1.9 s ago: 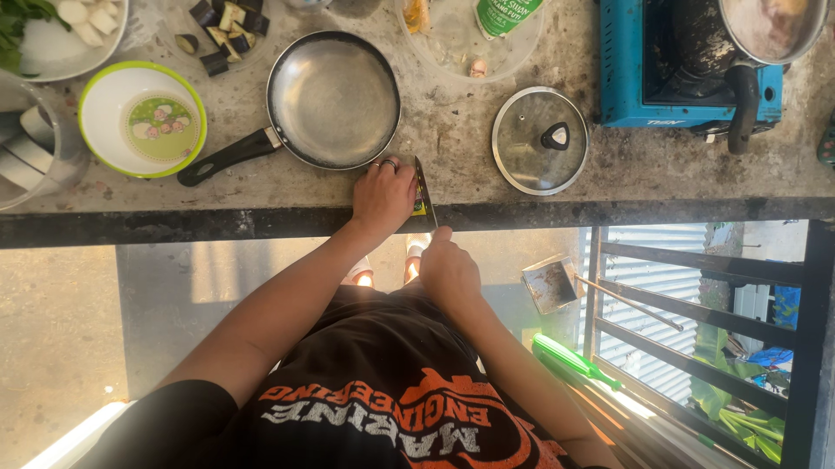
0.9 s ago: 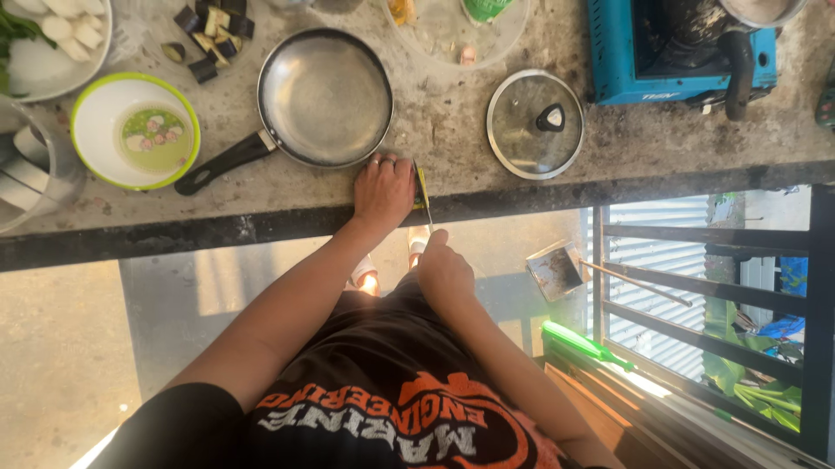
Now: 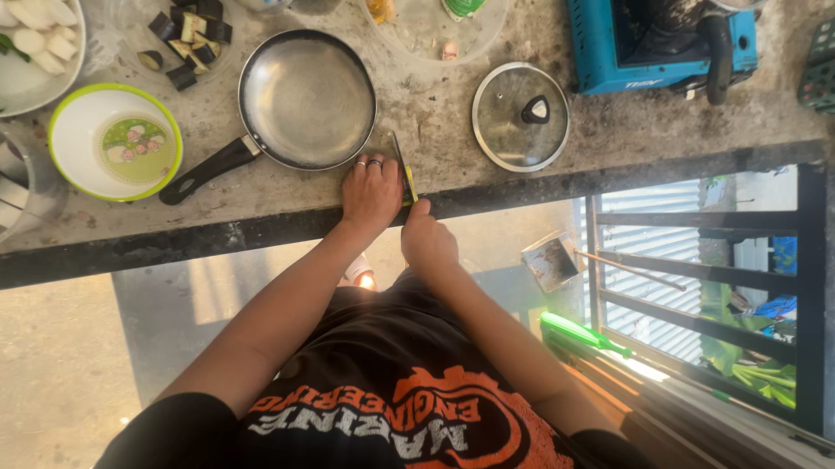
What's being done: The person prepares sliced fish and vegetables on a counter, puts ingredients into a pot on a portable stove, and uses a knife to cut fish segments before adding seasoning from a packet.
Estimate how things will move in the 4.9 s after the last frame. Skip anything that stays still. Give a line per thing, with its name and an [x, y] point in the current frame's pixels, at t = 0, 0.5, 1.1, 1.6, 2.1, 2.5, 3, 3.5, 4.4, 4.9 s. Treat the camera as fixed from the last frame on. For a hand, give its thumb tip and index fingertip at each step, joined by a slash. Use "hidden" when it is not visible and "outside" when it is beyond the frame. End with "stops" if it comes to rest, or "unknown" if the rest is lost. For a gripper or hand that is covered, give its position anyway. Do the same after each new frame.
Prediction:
kitchen knife with perforated blade: [408, 180] [412, 192] [440, 171] [435, 168] stops
yellow-green seasoning packet: [404, 190] [405, 193] [405, 196] [398, 223] [401, 239] [401, 235] [395, 208] [274, 97] [235, 17] [239, 22]
thin yellow strip of packet wrapper: hidden hidden hidden hidden hidden hidden [458, 180] [447, 162] [429, 132] [429, 132]
left hand: [396, 175]/[388, 170] [398, 171]/[389, 171] [394, 180]/[390, 177] [390, 211]/[389, 203] [405, 234]/[402, 230] [412, 239]/[414, 226] [400, 211]/[395, 199] [268, 103]/[259, 90] [225, 25]/[215, 20] [240, 40]/[222, 30]
right hand: [415, 225]/[421, 221] [421, 238]/[430, 229] [450, 200]/[462, 189] [421, 201]/[423, 187] [411, 221]/[407, 218] [423, 203]/[421, 197] [468, 166]/[468, 170] [464, 137]/[468, 134] [466, 172]/[476, 181] [458, 216]/[470, 202]

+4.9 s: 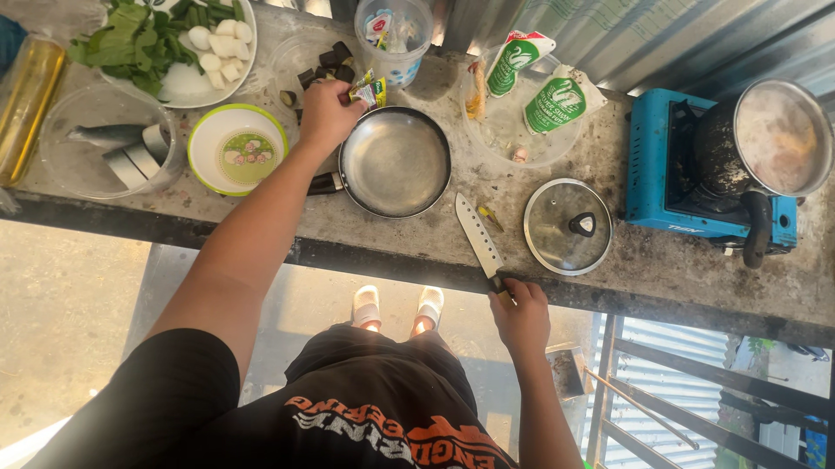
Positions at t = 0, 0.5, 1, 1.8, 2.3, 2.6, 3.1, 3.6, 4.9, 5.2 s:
kitchen knife with perforated blade: [484, 250] [499, 257] [505, 249] [513, 243] [508, 214] [452, 218] [284, 163] [140, 158] [62, 124] [68, 116]
silver fish tail piece: [107, 135] [107, 135] [107, 135] [107, 135] [107, 135] [107, 135] [103, 129] [98, 121] [101, 129] [113, 141]
left hand: [364, 104]/[354, 93] [321, 148]/[317, 150] [368, 255]/[374, 234] [432, 291]/[436, 288] [371, 265]/[376, 240] [275, 223]/[276, 214] [97, 133]/[103, 132] [75, 133]/[88, 139] [97, 137]/[114, 157] [105, 147]/[115, 168]
right hand: [493, 295]/[507, 285] [504, 305]/[505, 294] [501, 294]/[501, 289] [478, 290]/[487, 286] [492, 263]/[495, 260] [453, 258]/[458, 263] [304, 212]/[310, 214] [185, 215]/[192, 212] [120, 179]/[140, 184] [121, 173]/[143, 179]

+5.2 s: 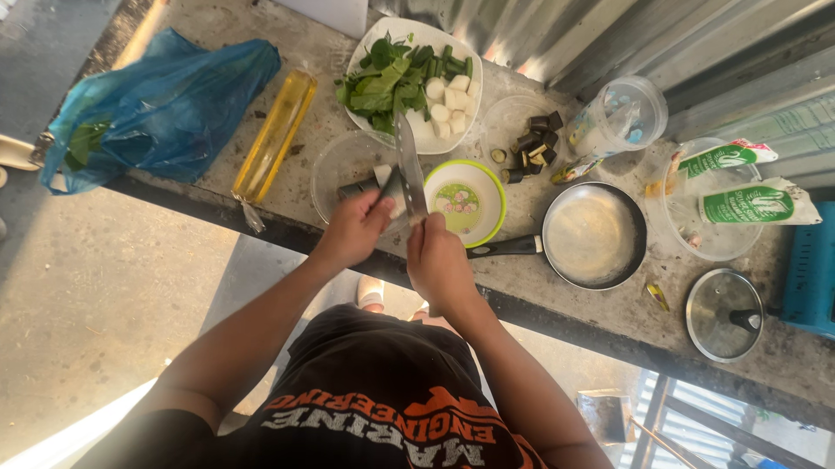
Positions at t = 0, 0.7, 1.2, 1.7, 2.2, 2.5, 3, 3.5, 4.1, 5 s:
kitchen knife with perforated blade: [414, 186] [413, 182] [416, 200] [406, 201] [429, 180] [404, 186] [417, 206] [426, 204] [448, 206] [416, 194]
silver fish tail piece: [390, 191] [389, 190] [390, 188] [278, 155] [169, 152] [182, 149] [179, 143] [199, 164] [395, 183] [387, 211]
left hand: [389, 198]/[385, 216] [386, 202]/[387, 211] [391, 198]/[388, 211] [404, 179]/[422, 170] [177, 183]/[173, 185] [187, 171]/[156, 159] [184, 164]/[167, 162] [216, 180]/[203, 151] [379, 163]/[401, 171] [385, 177]/[409, 186]
right hand: [413, 230]/[426, 237] [416, 224]/[427, 233] [418, 227]/[427, 235] [402, 246]/[409, 245] [430, 218]/[432, 231] [408, 222]/[415, 237] [422, 242]/[429, 258] [427, 243]/[432, 258] [445, 243]/[442, 255] [424, 238]/[425, 238]

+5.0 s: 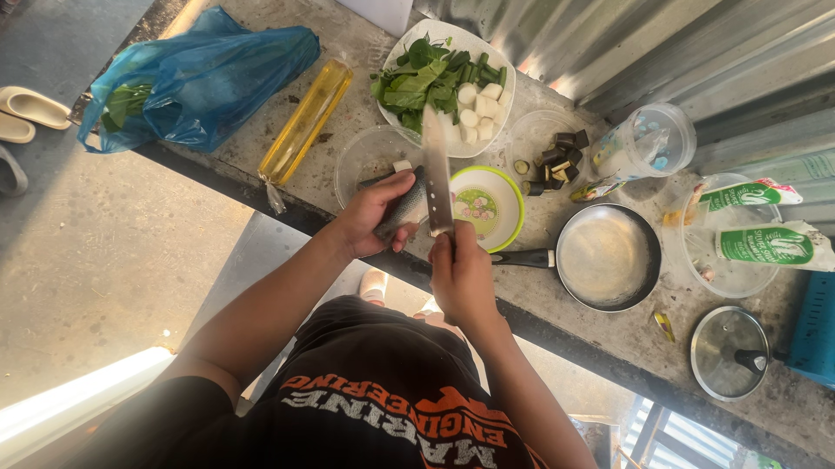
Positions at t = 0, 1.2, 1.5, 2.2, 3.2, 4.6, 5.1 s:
kitchen knife with perforated blade: [438, 191] [417, 187] [421, 186] [427, 169] [437, 180] [409, 179] [408, 175]
silver fish tail piece: [406, 206] [408, 188] [413, 189] [419, 181] [405, 176] [408, 168] [407, 161]
left hand: [409, 172]/[431, 183] [400, 175]/[421, 184] [402, 170]/[429, 187] [406, 163]/[424, 168] [401, 137]/[427, 142] [397, 148]/[423, 151] [398, 140]/[419, 144]
right hand: [442, 236]/[443, 236] [416, 240]/[432, 233] [419, 234]/[434, 230] [423, 222]/[439, 218] [440, 227]/[452, 231] [417, 218]/[427, 210] [415, 218]/[428, 214]

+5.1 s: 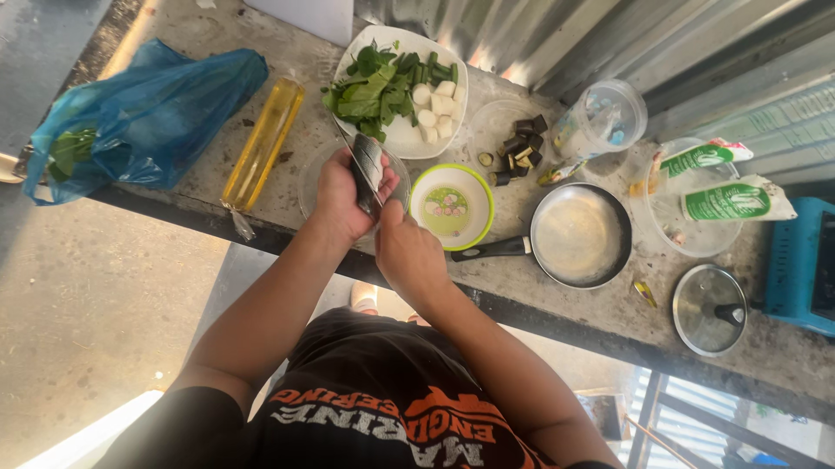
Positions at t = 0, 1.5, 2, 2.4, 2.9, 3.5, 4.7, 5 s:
kitchen knife with perforated blade: [369, 184] [372, 168] [372, 170] [400, 153] [435, 177] [399, 177] [405, 182] [429, 184]
silver fish tail piece: [368, 169] [373, 169] [364, 173] [371, 176] [364, 194] stops
left hand: [355, 151]/[377, 152] [360, 146]/[383, 144] [360, 148]/[386, 149] [360, 144]/[385, 146] [375, 165]/[380, 159] [354, 147]/[395, 176] [360, 159]/[396, 171] [363, 157]/[388, 163]
right hand: [383, 226]/[395, 219] [385, 215]/[398, 197] [383, 214]/[403, 175] [402, 201]/[410, 196] [431, 217]/[438, 224] [409, 220]/[421, 222] [409, 225]/[422, 227] [434, 225]/[441, 230]

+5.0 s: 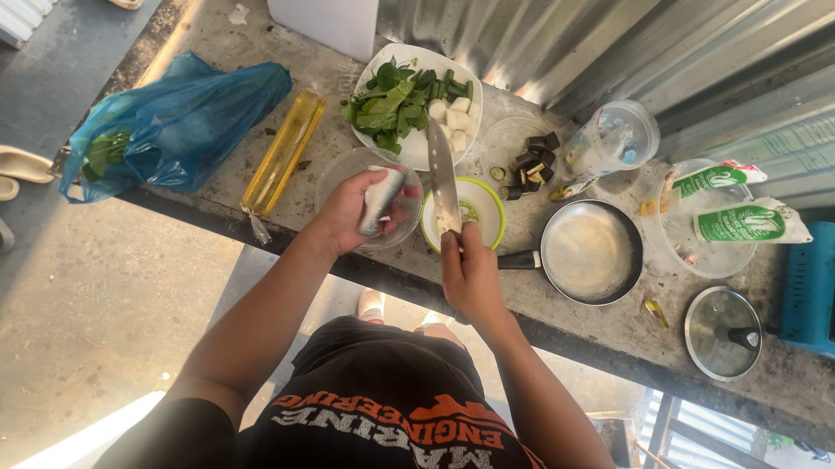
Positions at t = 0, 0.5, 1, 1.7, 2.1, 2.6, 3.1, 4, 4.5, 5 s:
kitchen knife with perforated blade: [445, 195] [451, 212] [447, 218] [410, 207] [411, 205] [410, 200] [405, 198] [400, 195] [401, 161] [405, 153]
silver fish tail piece: [381, 198] [390, 186] [401, 197] [394, 212] [398, 213] [399, 212] [419, 205] [417, 192] [433, 192] [439, 188]
left hand: [381, 168]/[405, 174] [403, 190]/[409, 171] [377, 167]/[412, 183] [364, 166]/[407, 187] [375, 166]/[423, 195] [378, 175]/[415, 191] [373, 165]/[411, 185] [368, 150]/[405, 172] [379, 151]/[413, 168] [377, 145]/[414, 169]
right hand: [448, 235]/[455, 240] [448, 245]/[452, 261] [443, 249]/[448, 265] [414, 241]/[421, 238] [413, 242]/[428, 244] [409, 230]/[417, 235] [407, 235]/[416, 232] [401, 227]/[413, 233] [406, 201]/[421, 184] [404, 197]/[414, 199]

